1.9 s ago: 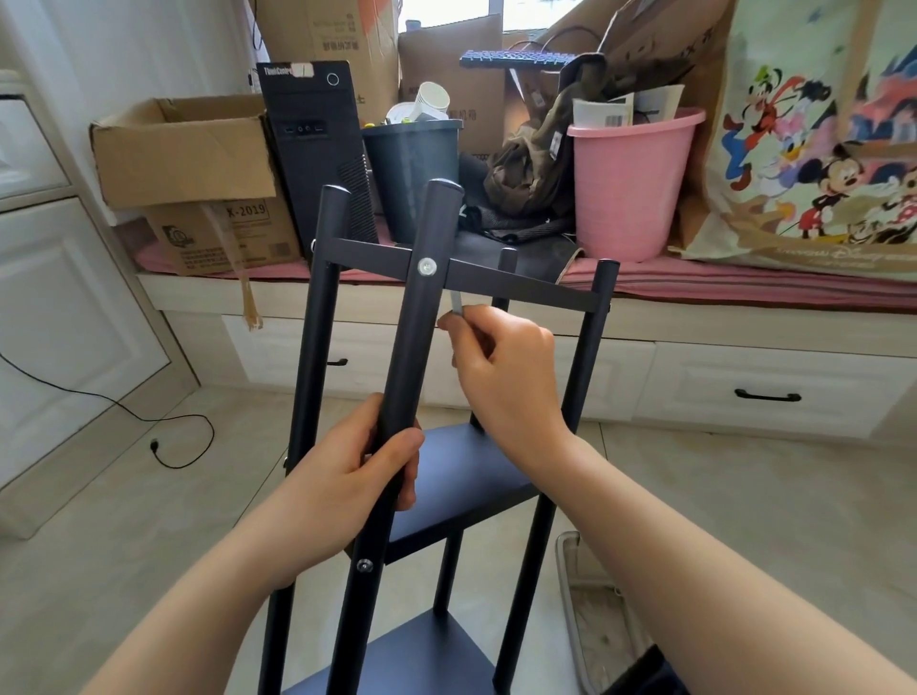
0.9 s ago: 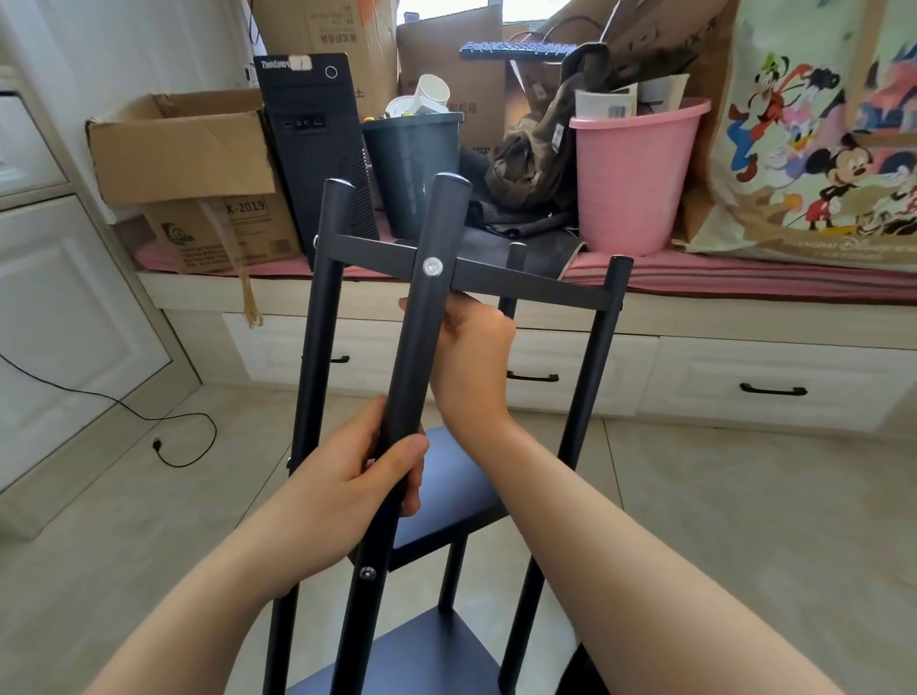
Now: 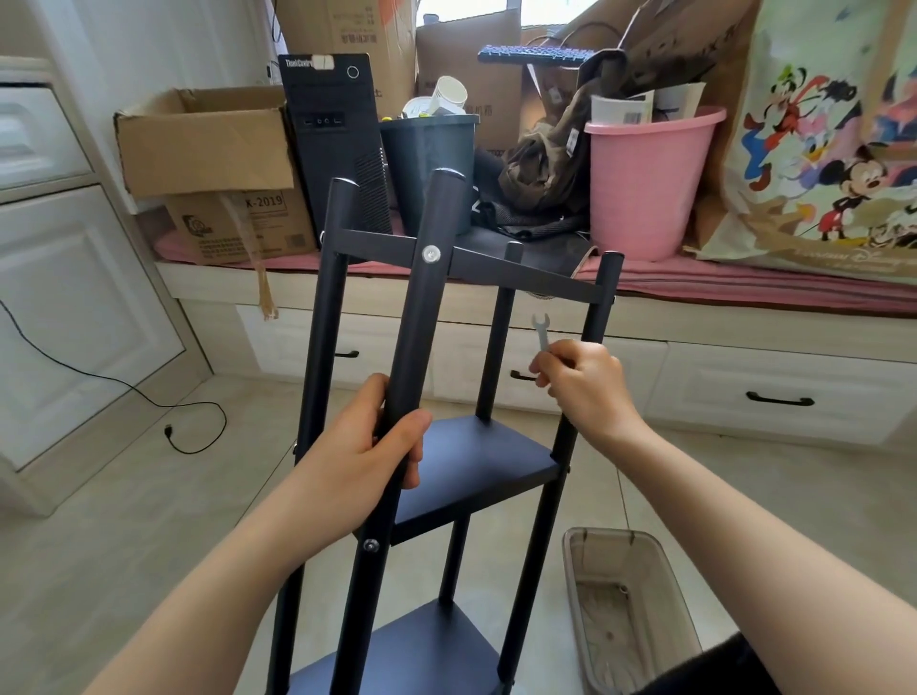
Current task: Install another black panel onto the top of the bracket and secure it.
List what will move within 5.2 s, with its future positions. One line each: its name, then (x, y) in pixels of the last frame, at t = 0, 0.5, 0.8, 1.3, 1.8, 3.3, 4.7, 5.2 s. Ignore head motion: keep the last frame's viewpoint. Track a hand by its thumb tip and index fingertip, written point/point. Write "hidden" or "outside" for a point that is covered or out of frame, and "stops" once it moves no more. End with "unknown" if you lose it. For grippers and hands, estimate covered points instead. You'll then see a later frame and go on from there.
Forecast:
black three-tier shelf rack: (461, 466) (459, 466) (455, 460) (469, 443) (476, 441) (456, 419) (428, 422) (422, 419)
small silver wrench: (543, 335) (575, 369) (573, 369) (553, 331) (484, 284) (519, 317) (418, 472) (407, 463)
left hand: (420, 408)/(415, 421) (417, 423)/(409, 407) (419, 437)/(413, 410) (440, 406)/(430, 385) (460, 455)/(437, 412) (485, 514)/(469, 491) (412, 518)/(403, 480) (400, 515)/(387, 477)
right hand: (545, 353)/(528, 369) (564, 391)/(558, 394) (561, 385)/(553, 391) (544, 348)/(530, 353) (468, 311)/(452, 319) (507, 339)/(493, 346) (418, 476)/(403, 492) (406, 470)/(393, 482)

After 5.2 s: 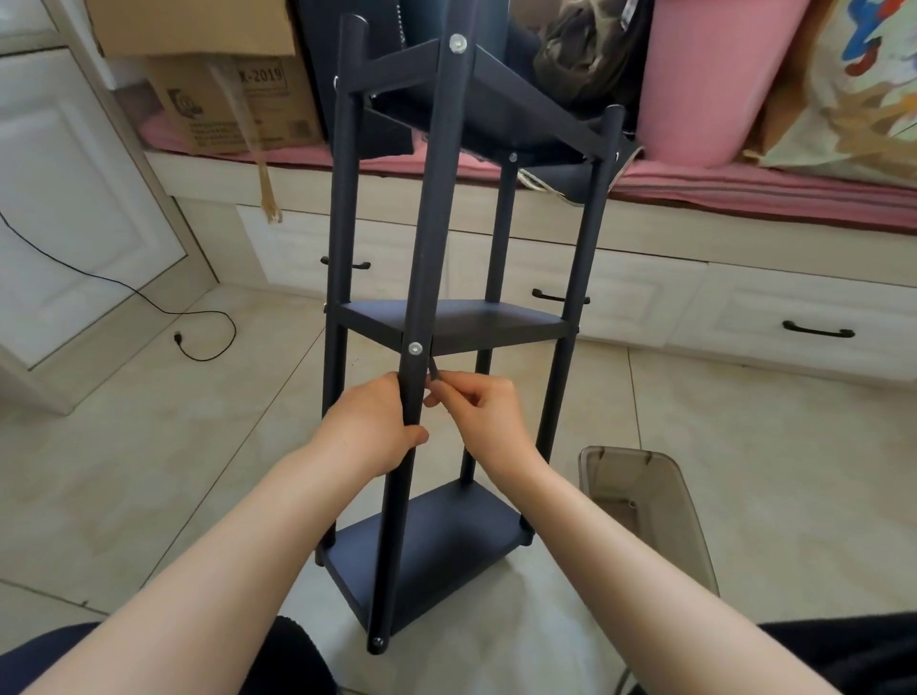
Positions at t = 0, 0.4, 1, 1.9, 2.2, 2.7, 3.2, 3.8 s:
small silver wrench: (433, 370) hidden hidden (421, 370) (419, 373) (416, 379) stops
left hand: (425, 422)/(410, 384) (420, 427)/(407, 400) (412, 431)/(400, 399) (408, 429)/(396, 396) (406, 430)/(396, 401) (407, 436)/(397, 415) (408, 432)/(401, 402) (415, 439)/(410, 411)
right hand: (432, 377)/(419, 388) (417, 376)/(407, 370) (402, 364)/(394, 369) (419, 377)/(411, 379) (406, 374)/(402, 369) (396, 370)/(393, 390) (411, 400)/(399, 401) (417, 395)/(405, 396)

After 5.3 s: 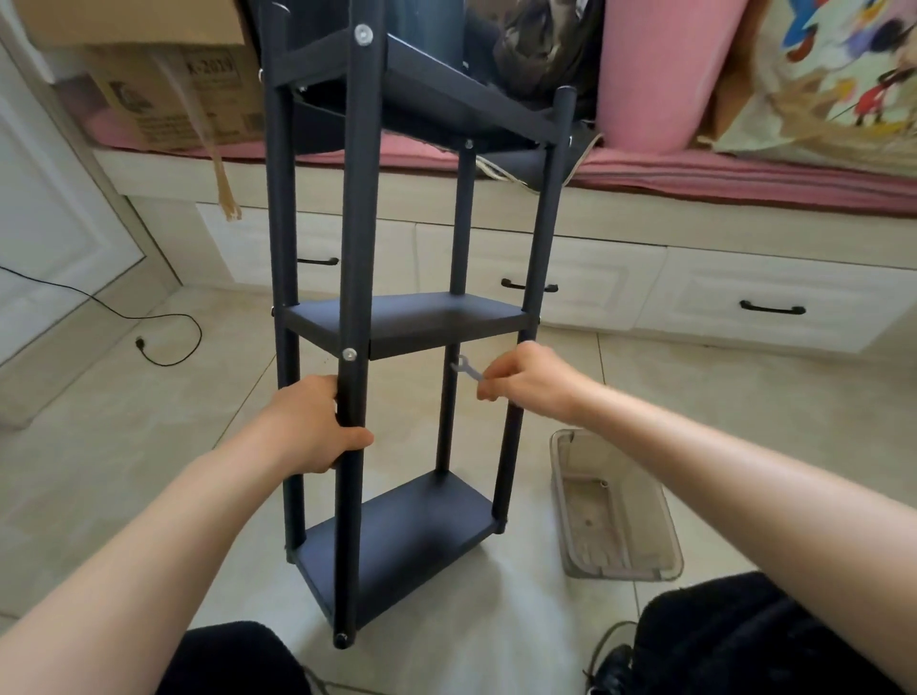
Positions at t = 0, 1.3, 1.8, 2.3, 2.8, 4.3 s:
black three-tier shelf rack: (405, 322) (412, 333) (422, 352) (424, 342) (424, 354) (383, 351)
small silver wrench: (468, 371) (530, 299) (508, 294) (460, 256) (399, 242) (400, 404)
left hand: (368, 433)/(353, 416) (298, 388)/(275, 387) (302, 415)/(290, 405) (354, 393)/(281, 348) (457, 438)/(430, 332) (401, 428)/(384, 343)
right hand: (479, 383)/(475, 398) (525, 320)/(529, 322) (509, 314)/(510, 316) (470, 270)/(464, 269) (407, 261)/(396, 256) (410, 421)/(403, 445)

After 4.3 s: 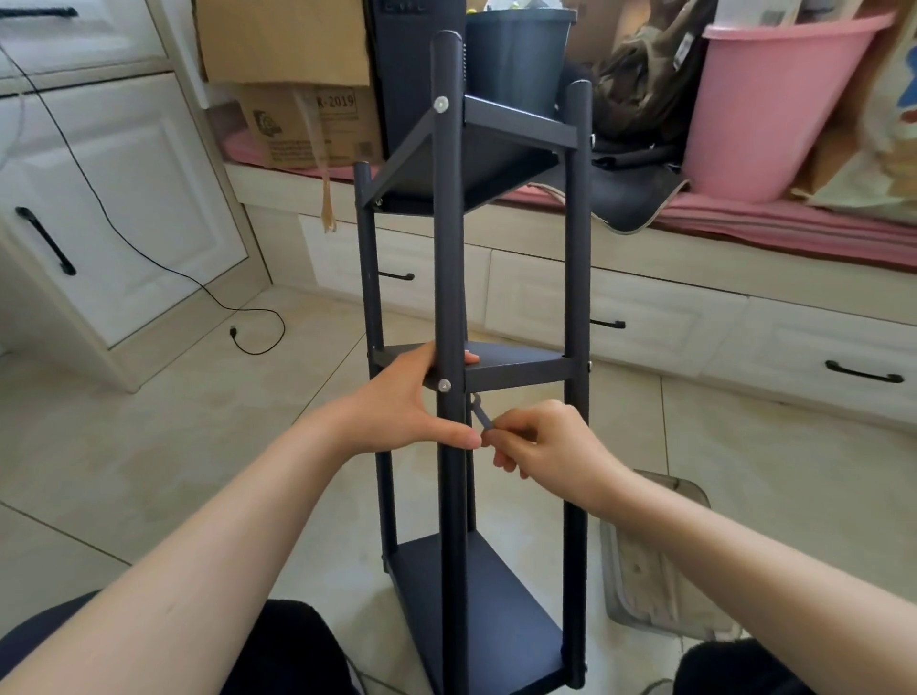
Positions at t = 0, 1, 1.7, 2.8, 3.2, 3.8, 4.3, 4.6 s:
black three-tier shelf rack: (476, 365) (488, 365) (490, 366) (503, 370) (502, 370) (504, 371) (506, 371) (499, 368)
left hand: (483, 437)/(476, 358) (478, 439)/(480, 355) (478, 442)/(479, 356) (489, 448)/(497, 364) (484, 449)/(495, 364) (486, 450)/(498, 366) (484, 450)/(496, 363) (482, 444)/(489, 360)
right hand: (489, 432)/(482, 453) (468, 418)/(462, 426) (497, 406)/(482, 415) (489, 423)/(471, 429) (485, 418)/(473, 434) (474, 412)/(464, 415) (467, 412)/(455, 420) (501, 442)/(487, 458)

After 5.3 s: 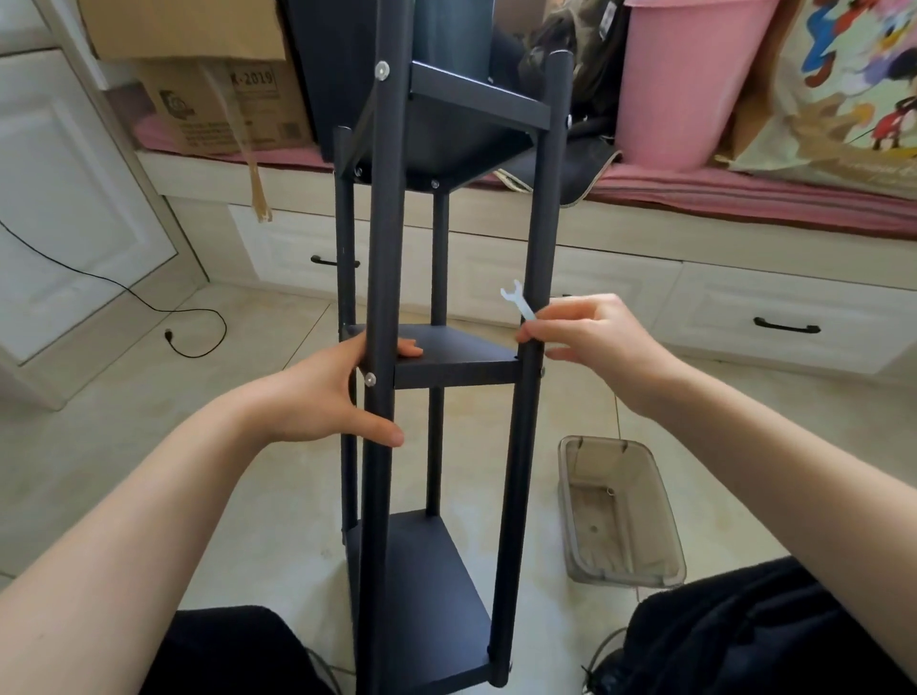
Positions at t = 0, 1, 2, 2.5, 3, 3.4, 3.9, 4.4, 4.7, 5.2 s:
black three-tier shelf rack: (437, 355) (447, 355) (435, 372) (428, 355) (431, 343) (441, 343) (440, 342) (426, 338) stops
small silver wrench: (520, 304) (468, 273) (407, 272) (410, 281) (478, 313) (449, 411) (430, 394) (409, 383) (403, 382) (395, 382)
left hand: (406, 440)/(422, 351) (359, 395)/(351, 337) (474, 464)/(452, 362) (460, 442)/(443, 382) (431, 419)/(432, 346) (429, 421)/(432, 345) (422, 426)/(425, 346) (406, 419)/(416, 338) (398, 415)/(409, 338) (397, 419)/(409, 342)
right hand: (523, 329)/(514, 341) (466, 300)/(461, 307) (412, 297)/(405, 297) (423, 301)/(415, 297) (479, 337)/(468, 345) (453, 428)/(452, 436) (429, 401)/(420, 410) (415, 393)/(404, 393) (407, 393)/(397, 389) (386, 387)/(375, 382)

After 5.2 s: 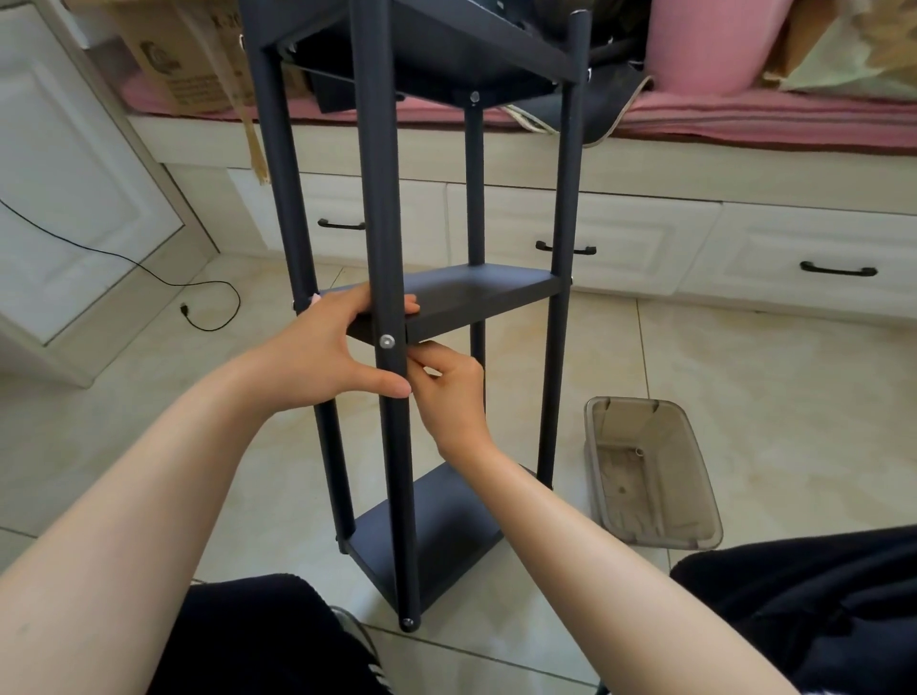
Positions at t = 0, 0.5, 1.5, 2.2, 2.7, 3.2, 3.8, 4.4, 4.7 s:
black three-tier shelf rack: (437, 298) (431, 298) (428, 301) (430, 304) (422, 305) (442, 310) (446, 308) (452, 307) (455, 311)
small silver wrench: (408, 349) (399, 350) hidden (392, 352) (391, 347) (383, 367) (394, 365) (405, 363) (487, 373)
left hand: (411, 389)/(420, 305) (376, 374)/(388, 295) (373, 381)/(389, 302) (375, 385)/(389, 309) (369, 386)/(377, 309) (380, 393)/(395, 313) (381, 391)/(400, 316) (391, 387)/(408, 312) (398, 389)/(417, 313)
right hand: (399, 354)/(387, 350) (407, 364)/(395, 363) (388, 351)/(381, 357) (402, 360)/(391, 360) (404, 352)/(401, 360) (389, 373)/(375, 377) (384, 366)/(372, 367) (410, 380)/(399, 378) (504, 379)/(504, 395)

